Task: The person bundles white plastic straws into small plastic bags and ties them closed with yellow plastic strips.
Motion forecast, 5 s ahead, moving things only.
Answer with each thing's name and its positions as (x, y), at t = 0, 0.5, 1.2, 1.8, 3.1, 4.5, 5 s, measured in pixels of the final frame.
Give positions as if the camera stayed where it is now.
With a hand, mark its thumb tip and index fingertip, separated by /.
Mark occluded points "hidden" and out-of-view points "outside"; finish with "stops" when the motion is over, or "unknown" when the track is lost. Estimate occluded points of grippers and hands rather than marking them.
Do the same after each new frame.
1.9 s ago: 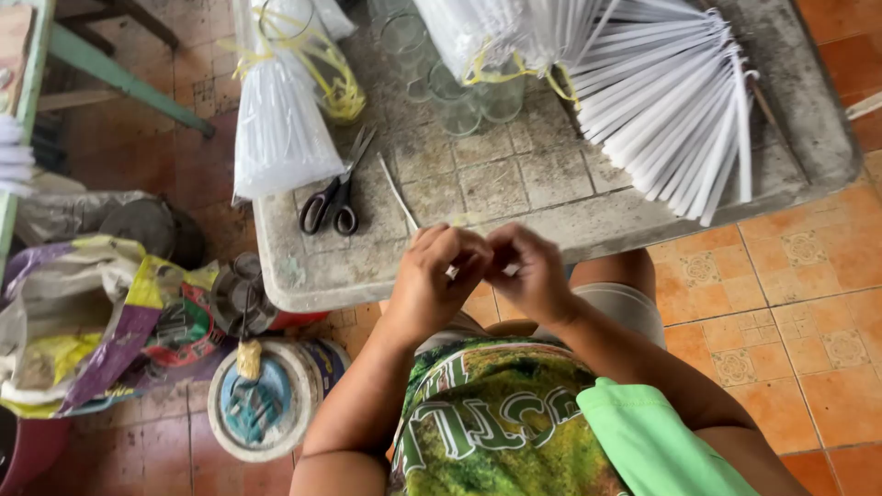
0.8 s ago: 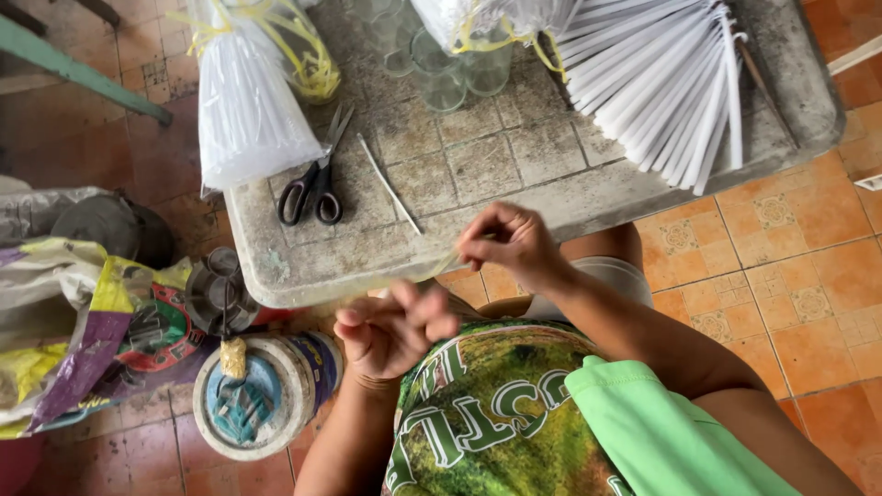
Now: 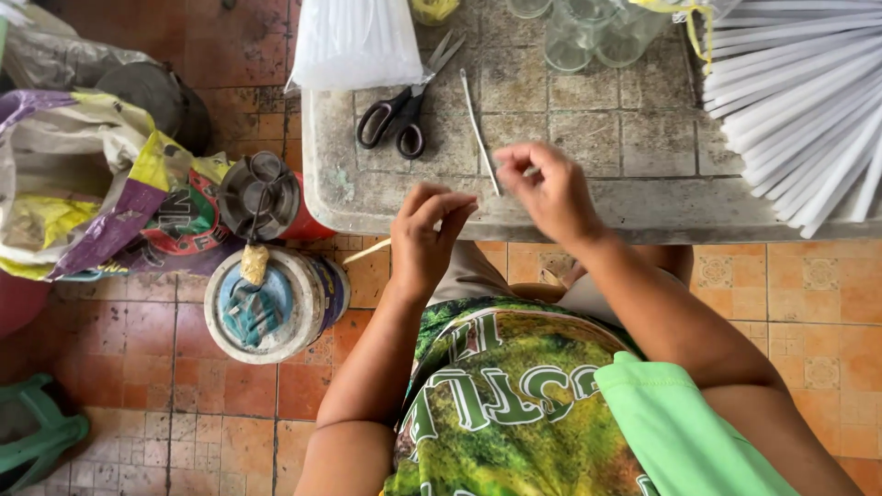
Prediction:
yellow plastic strip: (369, 249) hidden hidden (582, 235) (604, 113) stops
thin metal threading needle: (480, 132) (511, 120) (601, 158) (616, 174) (683, 187) stops
left hand: (472, 201)/(470, 195) (474, 177)/(472, 173) (575, 112)/(575, 107) (591, 131)/(586, 125) (569, 151)/(577, 145) (567, 167)/(560, 161) (625, 121)/(635, 112)
right hand: (496, 170)/(497, 157) (545, 143)/(553, 142) (591, 211)/(588, 190) (596, 204)/(598, 188) outside unknown

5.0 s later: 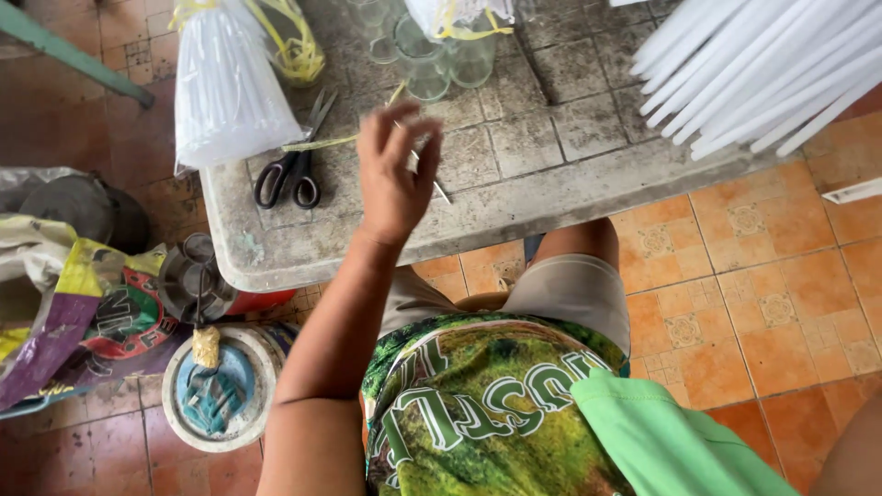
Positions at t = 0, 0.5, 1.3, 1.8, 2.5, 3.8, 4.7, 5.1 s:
bunch of white straws: hidden (636, 108) (590, 145) (524, 161) (504, 139) (482, 152) (467, 160) (466, 159)
yellow plastic strip: (345, 138) (345, 138) (345, 138) (345, 138) (287, 104) (310, 195) hidden hidden
thin metal threading needle: (436, 183) (436, 183) (436, 183) (436, 183) (386, 155) (388, 102) (406, 103) (508, 84)
brown wooden stick: hidden (745, 49) (712, 80) (653, 88) (657, 86) (640, 90) (624, 94) (632, 102)
left hand: (435, 133)/(437, 125) outside (485, 80)/(500, 63) (507, 74)/(509, 40) (333, 145)/(356, 141) (326, 107)/(331, 100) (358, 97)/(354, 101) (427, 108)/(424, 108)

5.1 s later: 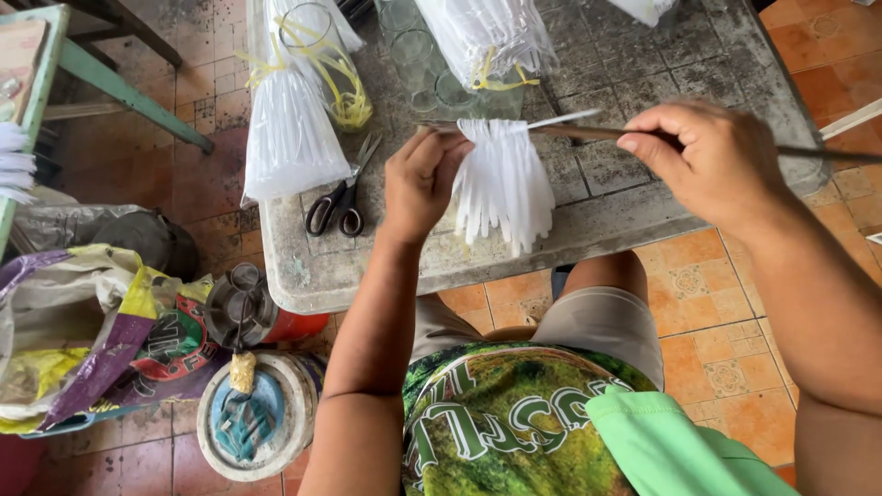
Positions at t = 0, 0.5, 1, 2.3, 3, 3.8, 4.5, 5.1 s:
bunch of white straws: (503, 182) (457, 162) (475, 179) (485, 164) (491, 180) (498, 177) (514, 173) (509, 183)
yellow plastic strip: hidden (410, 260) (412, 281) (467, 117) (542, 117) (563, 102) (528, 77) (525, 92)
thin metal threading needle: (537, 123) (466, 91) (509, 100) (633, 162) (768, 167) (380, 198) stops
brown wooden stick: (648, 138) (721, 95) (575, 41) (586, 78) hidden hidden hidden hidden
left hand: (467, 144)/(464, 144) (416, 126)/(416, 123) (428, 144)/(431, 142) (613, 147)/(606, 152) (821, 321)/(847, 335) (456, 109)/(454, 89) (535, 50)/(537, 45) (531, 52)/(534, 27)
right hand: (624, 140)/(629, 130) (764, 53)/(802, 22) (602, 103)/(594, 80) (485, 114)/(496, 107) (476, 104)/(456, 90) (488, 94)/(481, 66) (520, 25)/(489, 30) (535, 74)/(518, 48)

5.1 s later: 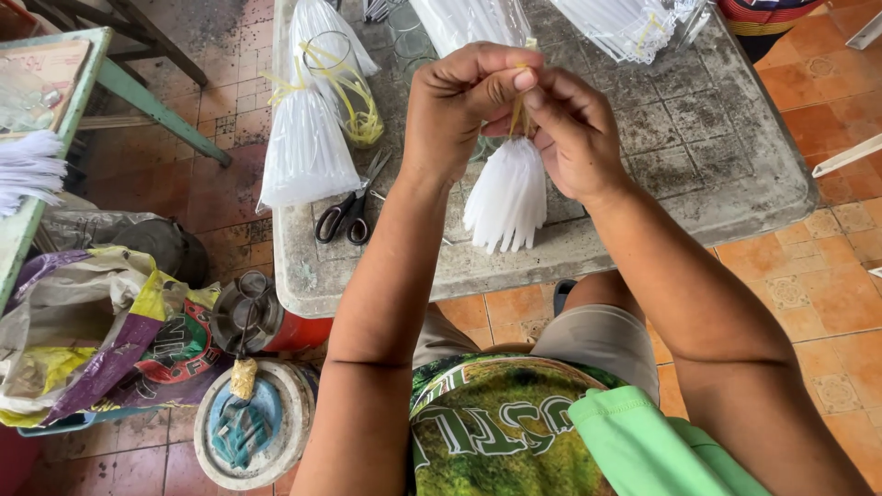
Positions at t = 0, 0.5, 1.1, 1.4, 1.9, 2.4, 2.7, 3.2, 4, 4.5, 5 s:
bunch of white straws: (507, 193) (501, 201) (504, 214) (492, 213) (494, 218) (499, 212) (499, 215) (499, 206) (502, 213) (498, 209) (496, 217)
yellow plastic strip: (521, 110) (514, 131) (569, 67) (540, 78) (560, 90) (580, 103) (582, 130) (536, 118) (533, 127) (515, 128) (530, 135)
left hand: (528, 78)/(532, 57) (521, 89)/(523, 79) (544, 103)/(550, 85) (528, 94)/(531, 94) (559, 120)/(563, 122) (561, 111)/(564, 108) (563, 124)/(574, 117) (530, 127)/(532, 127) (524, 131)/(523, 129) (511, 131)/(516, 126) (521, 144)/(525, 141)
right hand: (533, 98)/(518, 75) (508, 118)/(506, 98) (544, 74)/(553, 67) outside/(693, 30) (561, 123)/(567, 109) (606, 76)/(608, 75) (560, 137)/(549, 137) (545, 134)/(547, 127) (547, 124)/(541, 124) (521, 138)/(524, 128) (544, 124)/(545, 124)

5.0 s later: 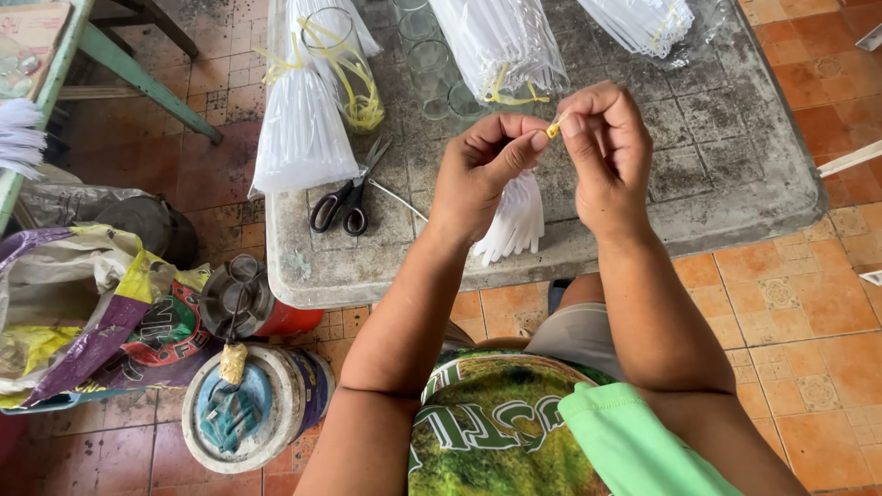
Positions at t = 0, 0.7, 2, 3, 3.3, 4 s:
bunch of white straws: (513, 218) (532, 217) (521, 223) hidden hidden (576, 87)
yellow plastic strip: (553, 130) (558, 129) (533, 123) hidden hidden (607, 160)
left hand: (542, 139)/(546, 136) (541, 133)/(550, 118) (536, 79)/(522, 100) (404, 194)/(402, 193) (401, 233)/(399, 231) (431, 210)/(420, 208)
right hand: (570, 119)/(570, 119) (539, 147)/(552, 144) (520, 138)/(539, 125) unknown

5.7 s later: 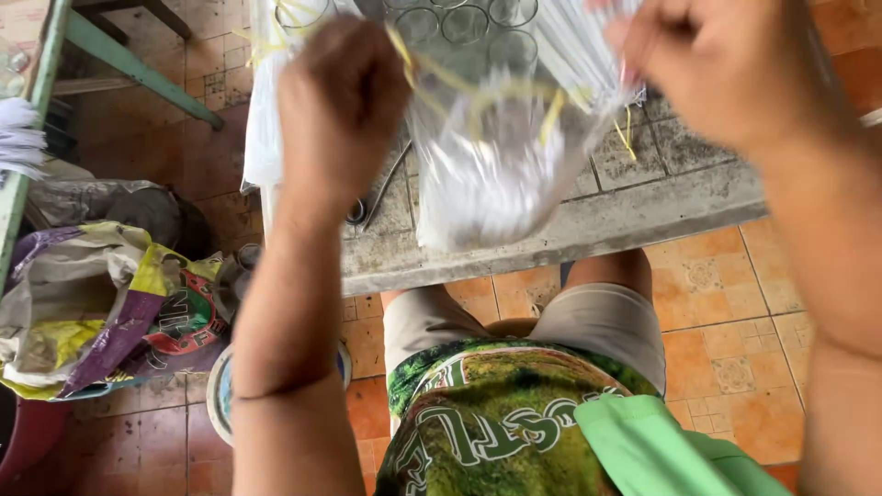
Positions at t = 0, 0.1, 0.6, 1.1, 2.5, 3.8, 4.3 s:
clear plastic bag of white straws with yellow ties: (493, 165) (490, 196) (468, 170) (478, 192) (493, 230) (476, 221) (470, 201)
left hand: (399, 104)/(394, 115) (406, 128)/(409, 133) (445, 248)/(415, 155) (483, 250)/(441, 157) (503, 151)/(493, 146) (492, 293)/(478, 287) (485, 255)/(487, 256)
right hand: (604, 55)/(593, 49) (586, 106)/(583, 85) (483, 214)/(501, 207) (490, 249)/(493, 130) (448, 108)/(455, 114) (467, 156)/(477, 146) (468, 211)/(480, 203)

